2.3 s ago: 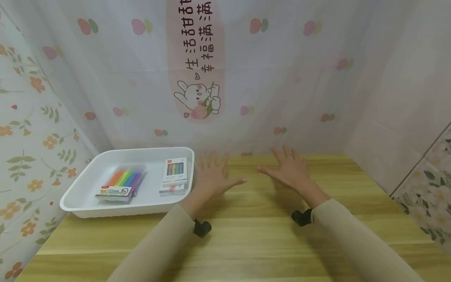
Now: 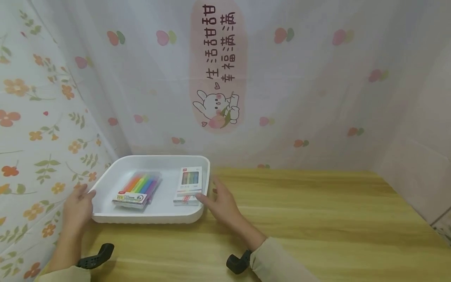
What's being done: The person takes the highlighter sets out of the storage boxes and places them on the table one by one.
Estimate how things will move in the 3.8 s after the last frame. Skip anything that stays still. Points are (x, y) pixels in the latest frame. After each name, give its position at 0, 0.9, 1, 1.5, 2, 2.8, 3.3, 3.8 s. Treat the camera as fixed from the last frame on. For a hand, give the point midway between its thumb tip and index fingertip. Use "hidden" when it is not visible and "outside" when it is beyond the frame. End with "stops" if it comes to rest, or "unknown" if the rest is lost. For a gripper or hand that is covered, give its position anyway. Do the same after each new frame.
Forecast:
white plastic storage tray: (151, 189) (153, 189) (154, 189) (164, 190) (177, 189) (195, 189) (208, 190) (218, 190)
white box showing colored pens: (190, 179) (191, 179) (193, 179) (201, 180) (215, 180) (231, 180) (242, 180) (253, 181)
white pen box with red sticker: (187, 198) (189, 199) (190, 199) (200, 199) (211, 199) (229, 199) (241, 200) (252, 201)
clear pack of rainbow highlighters: (137, 189) (138, 188) (140, 188) (148, 190) (161, 189) (177, 189) (189, 188) (199, 189)
left hand: (86, 187) (90, 191) (92, 190) (101, 191) (114, 191) (133, 189) (146, 190) (160, 190)
right hand: (205, 184) (209, 187) (211, 187) (221, 187) (234, 188) (252, 188) (266, 189) (278, 190)

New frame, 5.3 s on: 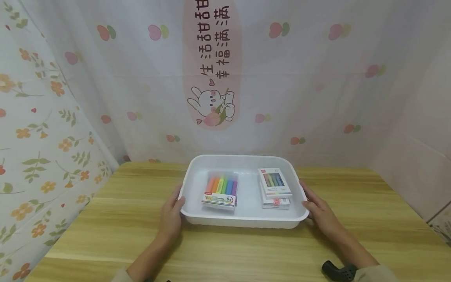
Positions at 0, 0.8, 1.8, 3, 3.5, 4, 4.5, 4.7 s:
white plastic storage tray: (244, 191) (254, 190) stops
white box showing colored pens: (274, 182) (286, 182) (284, 181) (284, 181) (284, 181) stops
white pen box with red sticker: (276, 201) (287, 201) (283, 192) stops
clear pack of rainbow highlighters: (221, 190) (232, 188) stops
left hand: (184, 190) (197, 184) (199, 181) unknown
right hand: (304, 191) (317, 191) (316, 186) (286, 170) (285, 178) (286, 177) (289, 175) (290, 174)

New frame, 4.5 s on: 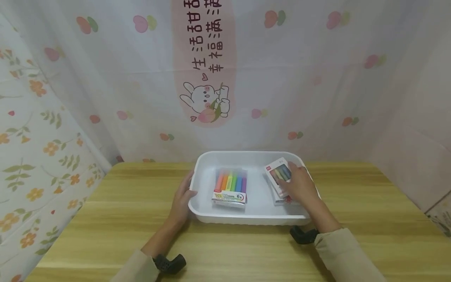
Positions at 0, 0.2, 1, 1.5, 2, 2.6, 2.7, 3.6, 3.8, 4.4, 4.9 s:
white box showing colored pens: (282, 175) (282, 174) (301, 163) (328, 176) (320, 180) stops
white pen box with red sticker: (280, 196) (280, 196) (280, 196) (280, 196) (280, 196) (280, 196) (280, 196) (280, 196) (280, 196) (278, 184) (278, 182)
right hand: (287, 171) (289, 170) (311, 157) (338, 173) (327, 181) (324, 181) (323, 182) (317, 168) (289, 169) (281, 182) (282, 179)

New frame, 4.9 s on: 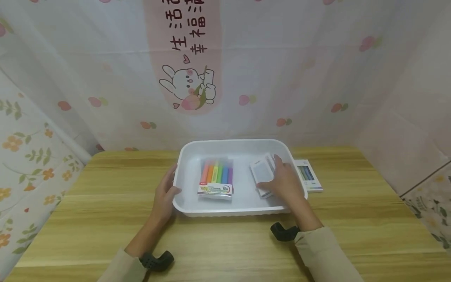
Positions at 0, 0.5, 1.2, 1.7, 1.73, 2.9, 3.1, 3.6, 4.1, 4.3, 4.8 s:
white pen box with red sticker: (266, 174) (266, 174) (298, 155) (328, 163) (329, 165) (330, 172) stops
right hand: (271, 169) (272, 165) (309, 149) (338, 155) (338, 156) (341, 165) stops

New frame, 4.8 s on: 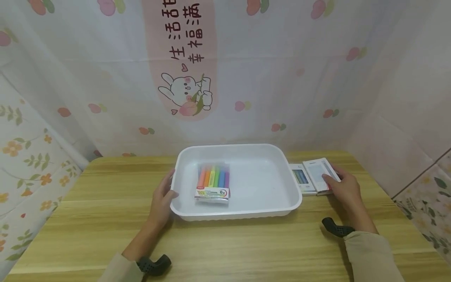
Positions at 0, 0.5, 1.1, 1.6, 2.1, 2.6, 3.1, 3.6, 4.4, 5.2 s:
white pen box with red sticker: (322, 175) (321, 176) (321, 178) (321, 178) (321, 179) (321, 179) (320, 180) (323, 186) stops
right hand: (332, 169) (331, 170) (331, 172) (331, 172) (332, 173) (332, 173) (331, 167) (324, 159) (292, 154) (258, 150)

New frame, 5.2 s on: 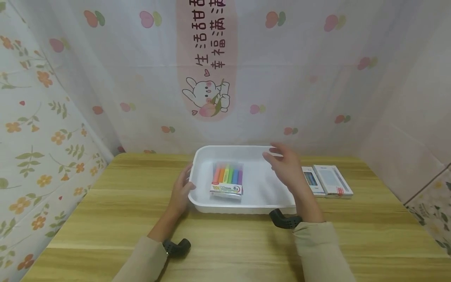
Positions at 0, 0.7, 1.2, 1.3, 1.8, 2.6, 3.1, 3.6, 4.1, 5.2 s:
clear pack of rainbow highlighters: (227, 179) (227, 179) (227, 179) (227, 179) (226, 178) (227, 179) (227, 178) (231, 178) (234, 179) (242, 175)
right hand: (271, 149) (258, 160) (252, 164) (250, 164) (244, 168) (242, 172) (241, 173) (243, 173) (249, 173) (256, 164)

